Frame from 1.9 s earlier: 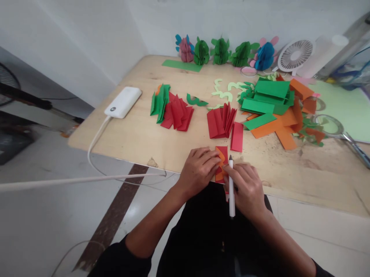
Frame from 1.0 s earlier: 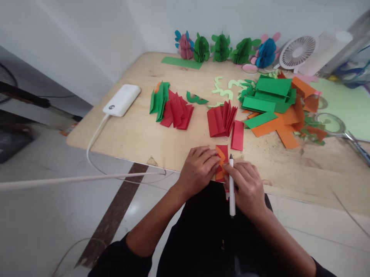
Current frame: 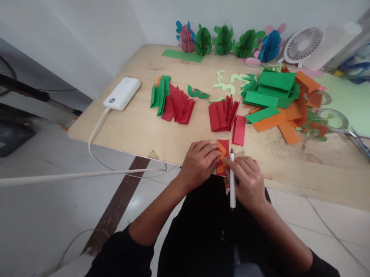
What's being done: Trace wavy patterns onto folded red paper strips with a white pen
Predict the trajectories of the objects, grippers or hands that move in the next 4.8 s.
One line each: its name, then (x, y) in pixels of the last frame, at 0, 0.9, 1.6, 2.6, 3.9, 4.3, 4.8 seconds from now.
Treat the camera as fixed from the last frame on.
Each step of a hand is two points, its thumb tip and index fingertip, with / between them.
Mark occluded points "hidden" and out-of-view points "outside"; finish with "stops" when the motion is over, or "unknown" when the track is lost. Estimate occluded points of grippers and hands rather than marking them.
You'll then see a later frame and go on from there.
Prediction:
left hand: (220, 158)/(221, 155) (219, 160)/(221, 156) (218, 162)/(220, 156) (215, 168)/(221, 157) stops

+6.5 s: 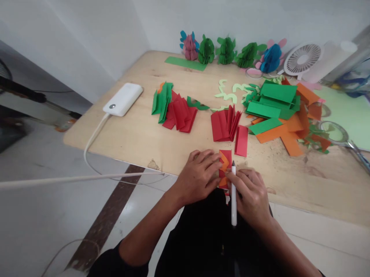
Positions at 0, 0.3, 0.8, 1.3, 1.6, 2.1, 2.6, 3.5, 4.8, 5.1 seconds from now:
white pen: (234, 194) (233, 193) (234, 193) (233, 192) (234, 192) (258, 177) (246, 161) (245, 164) (256, 181) (257, 184)
right hand: (234, 182)/(224, 175) (234, 182)/(225, 174) (234, 182)/(225, 173) (234, 182)/(225, 174) (233, 182)/(225, 173) (237, 167)/(230, 159) (227, 155)/(223, 153) (228, 158)/(224, 155) (238, 171)/(234, 168) (239, 173)/(234, 169)

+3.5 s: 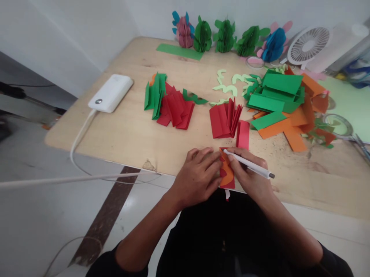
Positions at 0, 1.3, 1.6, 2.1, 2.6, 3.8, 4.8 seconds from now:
white pen: (248, 163) (261, 181) (261, 184) (262, 186) (262, 183) (263, 181) (266, 186)
right hand: (230, 157)/(225, 153) (241, 170)/(236, 167) (242, 173)/(237, 168) (241, 175)/(236, 171) (240, 174)/(235, 172) (240, 173)/(236, 172) (243, 177)/(239, 175)

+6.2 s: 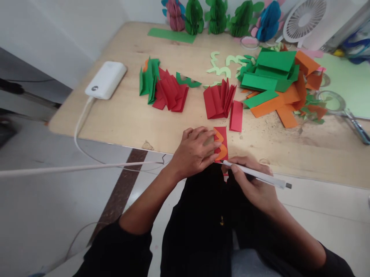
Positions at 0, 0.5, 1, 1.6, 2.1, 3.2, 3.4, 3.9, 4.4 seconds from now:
white pen: (256, 174) (248, 175) (249, 174) (253, 173) (259, 170) (251, 174) (249, 174) (262, 171) (259, 171)

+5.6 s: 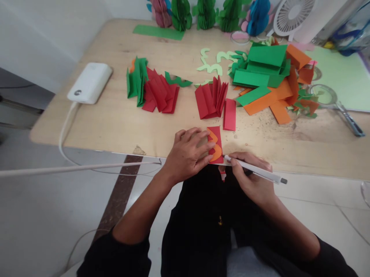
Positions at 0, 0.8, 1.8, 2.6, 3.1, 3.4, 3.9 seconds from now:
white pen: (255, 169) (253, 165) (242, 172) (236, 174) stops
left hand: (211, 156)/(213, 147) (211, 156)/(214, 146) (211, 156)/(213, 143) (208, 158)/(210, 145) (206, 157)/(210, 145) (205, 157)/(209, 144) (202, 160)/(208, 147)
right hand: (233, 159)/(229, 161) (232, 155)/(229, 156) (225, 157)/(218, 148) stops

